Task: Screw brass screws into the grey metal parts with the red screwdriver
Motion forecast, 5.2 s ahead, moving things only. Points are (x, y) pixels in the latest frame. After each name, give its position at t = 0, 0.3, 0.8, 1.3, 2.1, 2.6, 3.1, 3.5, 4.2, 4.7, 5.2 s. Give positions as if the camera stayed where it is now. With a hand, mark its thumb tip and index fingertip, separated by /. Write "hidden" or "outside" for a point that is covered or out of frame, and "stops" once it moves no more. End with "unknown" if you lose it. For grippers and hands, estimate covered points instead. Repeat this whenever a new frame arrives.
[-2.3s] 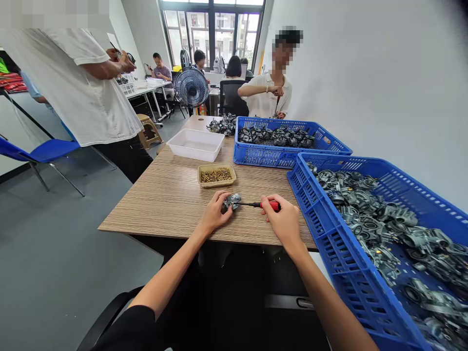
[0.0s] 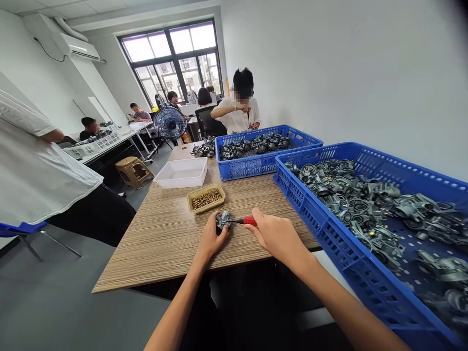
red screwdriver: (245, 221) (245, 222) (246, 219) (245, 220) (244, 221) (243, 223) (246, 222) (246, 222) (247, 220) (245, 221) (254, 208)
right hand: (248, 223)/(256, 222) (250, 226)/(251, 220) (247, 221)/(256, 219) (246, 223)/(256, 219) (247, 226)/(250, 221) (249, 227)/(249, 223) (249, 225)/(252, 221) (248, 224)/(253, 221) (249, 223)/(256, 219) (248, 224)/(253, 221) (257, 206)/(263, 210)

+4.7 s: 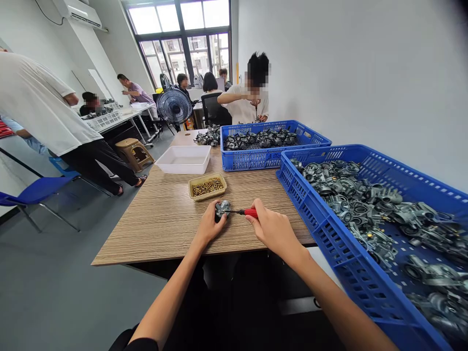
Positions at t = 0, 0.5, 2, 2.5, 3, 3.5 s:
red screwdriver: (246, 212) (256, 201) (247, 218) (235, 216) (229, 215) (268, 194)
grey metal part: (222, 209) (218, 207) (220, 208) (224, 209) (221, 205) (263, 178)
left hand: (224, 215)/(222, 202) (224, 212)/(216, 201) (214, 208)/(218, 201) (216, 210)/(222, 200) (203, 206)/(204, 199) (207, 208)/(210, 202)
right hand: (249, 215)/(254, 212) (259, 198)/(264, 203) (246, 224)/(251, 226) (231, 221)/(239, 223) (224, 219)/(230, 221) (265, 196)/(268, 198)

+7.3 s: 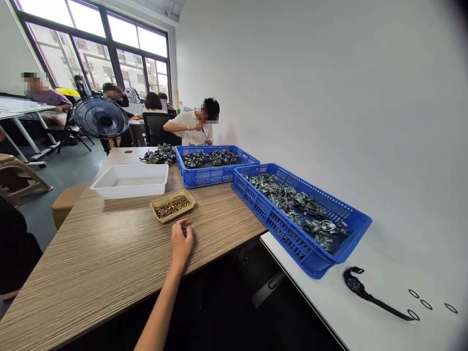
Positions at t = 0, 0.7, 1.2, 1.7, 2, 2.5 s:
red screwdriver: hidden (426, 236) (324, 217) (309, 217) (305, 214) (293, 213)

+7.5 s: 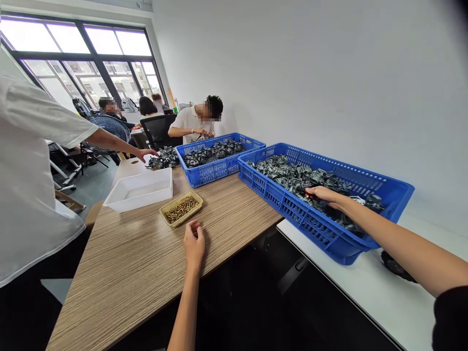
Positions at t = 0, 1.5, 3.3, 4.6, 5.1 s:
red screwdriver: (308, 192) (308, 189) (220, 224) (237, 212) (236, 219)
left hand: (200, 227)/(198, 222) (200, 227)/(198, 221) (210, 226)/(200, 214) (207, 223)/(198, 215) (207, 222)/(201, 219)
right hand: (300, 186)/(306, 194) (300, 187)/(305, 193) (216, 226)/(222, 233) (239, 215)/(239, 217) (238, 223)/(233, 221)

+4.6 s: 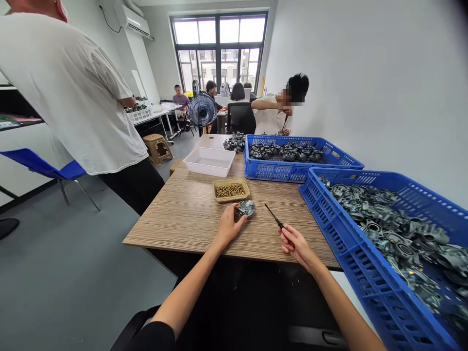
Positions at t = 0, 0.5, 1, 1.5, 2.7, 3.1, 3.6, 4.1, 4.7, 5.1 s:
red screwdriver: (280, 224) (276, 231) (272, 236) (276, 230) stops
right hand: (281, 229)/(279, 231) (276, 236)/(271, 230) (276, 236)/(276, 243) (279, 235)/(278, 230) (285, 235)/(275, 227) (284, 237)/(273, 229) (284, 237)/(274, 228) (282, 237)/(274, 230) stops

